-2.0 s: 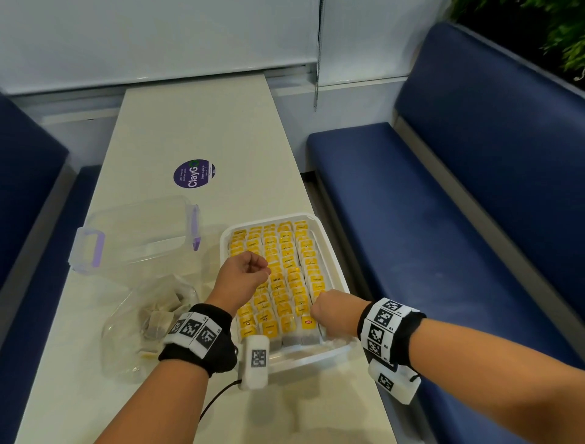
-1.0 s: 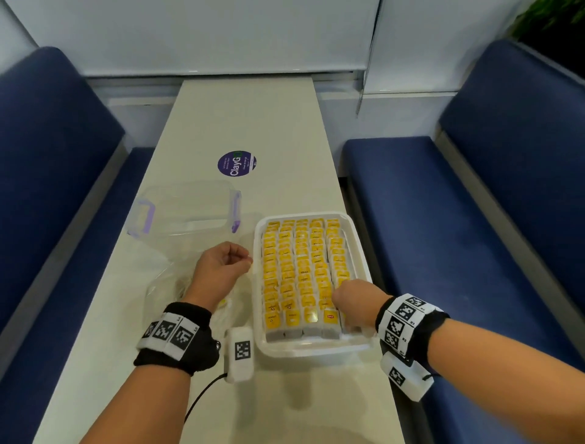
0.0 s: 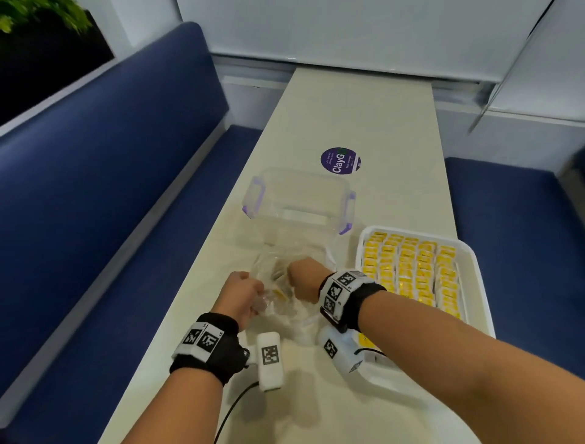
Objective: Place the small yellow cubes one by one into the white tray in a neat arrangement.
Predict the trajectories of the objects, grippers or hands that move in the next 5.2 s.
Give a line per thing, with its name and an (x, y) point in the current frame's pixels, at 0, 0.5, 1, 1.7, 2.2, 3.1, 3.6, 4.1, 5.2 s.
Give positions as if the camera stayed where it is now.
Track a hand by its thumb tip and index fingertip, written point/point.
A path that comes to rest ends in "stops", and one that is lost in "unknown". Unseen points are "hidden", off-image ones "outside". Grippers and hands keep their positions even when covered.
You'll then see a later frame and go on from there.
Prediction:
clear plastic bag: (288, 293) (290, 295) (296, 288) (294, 286) (294, 286) (297, 287) (295, 288) hidden (303, 278)
bunch of yellow-and-white packets: (282, 286) (289, 292) (289, 286) (285, 283) (282, 286) (294, 275) (308, 255) (328, 253) (380, 277)
left hand: (257, 296)/(258, 285) (262, 295)/(267, 276) (281, 281)/(287, 262) (269, 267)/(270, 267) (267, 287)/(274, 269) (279, 277)/(284, 272) (271, 274)/(260, 268) (322, 220)/(344, 234) (403, 255)/(412, 265)
right hand: (297, 285)/(301, 292) (308, 282)/(303, 281) (275, 292)/(292, 265) (294, 293)/(292, 266) (291, 290)/(286, 279) (281, 288)/(284, 278) (297, 260)/(297, 254) (319, 257)/(319, 247) (411, 294)/(397, 278)

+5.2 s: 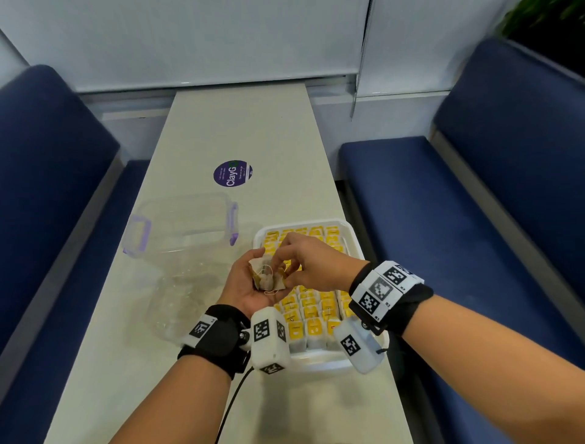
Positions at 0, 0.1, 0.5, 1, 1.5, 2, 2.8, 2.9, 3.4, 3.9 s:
bunch of yellow-and-white packets: (267, 275) (268, 275) (268, 282) (288, 288) (287, 296) (278, 301) (271, 305) stops
small yellow-and-white packet: hidden hidden (310, 267) (311, 267) (310, 270) (335, 324) (334, 343) stops
left hand: (272, 250)/(284, 256) (277, 250)/(288, 257) (277, 270)/(279, 260) (317, 274)/(308, 269) (311, 277)/(306, 284) (297, 286)/(299, 285) (291, 287)/(289, 286) stops
right hand: (285, 283)/(271, 273) (285, 282)/(278, 275) (301, 255)/(297, 246) (305, 258)/(310, 260) (309, 266)/(310, 255) (331, 319)/(327, 312) (342, 342)/(336, 338) (341, 343)/(336, 338) (336, 348)/(342, 343) (339, 335)/(344, 337)

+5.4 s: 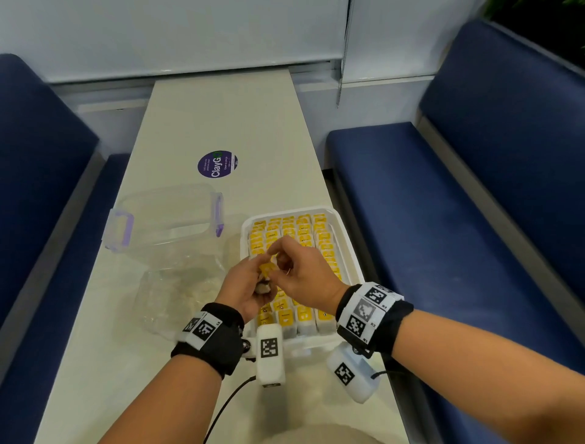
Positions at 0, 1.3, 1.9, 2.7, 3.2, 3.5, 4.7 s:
bunch of yellow-and-white packets: (263, 285) (276, 266) (276, 262) (262, 276) (258, 276) (258, 276) (259, 286)
small yellow-and-white packet: (268, 270) (297, 272) (295, 261) (307, 323) stops
left hand: (272, 257)/(274, 261) (296, 267)/(291, 267) (296, 260)/(294, 265) (282, 272)/(278, 278) (277, 274)/(275, 280) (277, 273)/(275, 279) (263, 247)/(269, 258)
right hand: (272, 270)/(270, 254) (297, 267)/(296, 263) (295, 266)/(304, 263) (308, 315)/(310, 312) (308, 329)/(309, 324) (309, 325)/(313, 324) (270, 263)/(280, 271)

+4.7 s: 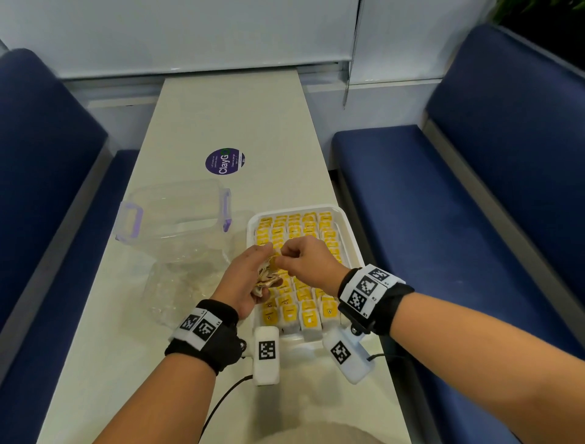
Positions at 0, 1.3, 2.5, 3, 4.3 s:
bunch of yellow-and-white packets: (266, 280) (267, 264) (246, 283) (242, 283) (240, 289)
small yellow-and-white packet: (274, 263) (290, 264) (288, 325) stops
left hand: (270, 242)/(276, 253) (289, 265)/(287, 257) (267, 289)/(258, 283) (262, 286)/(253, 281) (254, 264)/(247, 267)
right hand: (277, 258)/(287, 266) (293, 265)/(291, 262) (290, 318)/(284, 315) (293, 329)/(286, 323) (277, 257)/(274, 256)

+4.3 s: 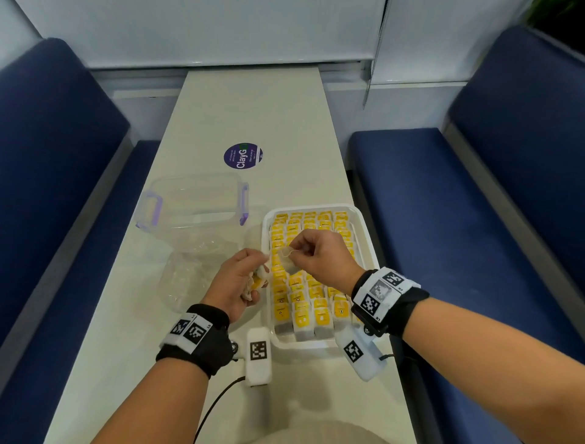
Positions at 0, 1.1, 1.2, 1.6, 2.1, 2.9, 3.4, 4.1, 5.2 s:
bunch of yellow-and-white packets: (255, 283) (275, 284) (273, 286) (261, 286) (252, 289) (246, 296) (246, 295) (260, 282) (301, 287)
small yellow-and-white packet: (288, 260) (296, 271) (298, 273) (294, 267) (286, 313) (281, 325) (283, 326) (285, 320) (285, 320)
left hand: (269, 259)/(263, 261) (294, 274)/(291, 277) (289, 280)/(293, 279) (289, 265)/(285, 260) (269, 267)/(271, 269) (263, 272)/(265, 274) (262, 274)/(263, 275) (261, 257)/(270, 262) (321, 278)/(314, 276)
right hand: (293, 253)/(290, 252) (300, 273)/(298, 268) (295, 267)/(295, 265) (289, 259)/(297, 251) (287, 313)/(287, 303) (284, 335)/(283, 321) (293, 329)/(298, 327) (275, 274)/(276, 264) (316, 274)/(311, 249)

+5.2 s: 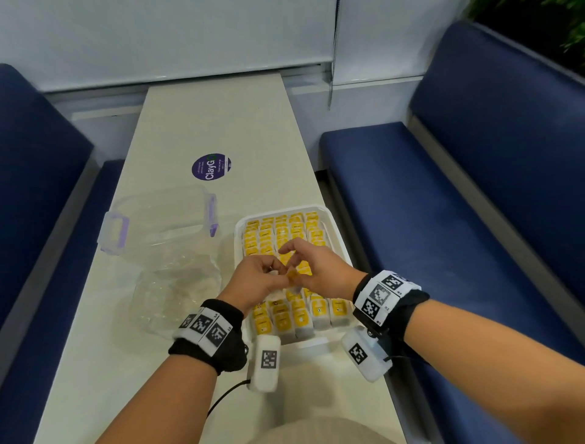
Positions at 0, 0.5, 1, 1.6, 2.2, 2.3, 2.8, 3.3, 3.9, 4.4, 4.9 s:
bunch of yellow-and-white packets: (273, 291) (273, 297) (276, 295) (270, 292) (258, 295) (258, 295) (261, 289) (268, 285) (273, 285) hidden hidden
small yellow-and-white packet: (292, 273) (310, 294) (302, 272) (318, 310) (319, 319) (320, 319) (318, 319) (318, 314) stops
small yellow-and-white packet: hidden hidden hidden hidden hidden hidden hidden (274, 273) (291, 259) (295, 259) (318, 288)
left hand: (292, 280)/(285, 279) (293, 283)/(291, 287) (294, 285)/(294, 284) (281, 271)/(282, 274) (269, 275)/(271, 278) (270, 276)/(271, 278) (272, 263)/(272, 272) (260, 235)/(285, 256) (291, 258)/(296, 254) (294, 255)/(289, 273) (299, 274)/(292, 268)
right hand: (288, 276)/(280, 253) (308, 289)/(306, 285) (300, 267)/(304, 264) (319, 313)/(318, 304) (321, 327)/(327, 316) (321, 326)/(325, 315) (318, 326)/(323, 314) (281, 284)/(274, 277) (294, 255)/(296, 267) (296, 260)/(301, 244) (320, 285)/(317, 282)

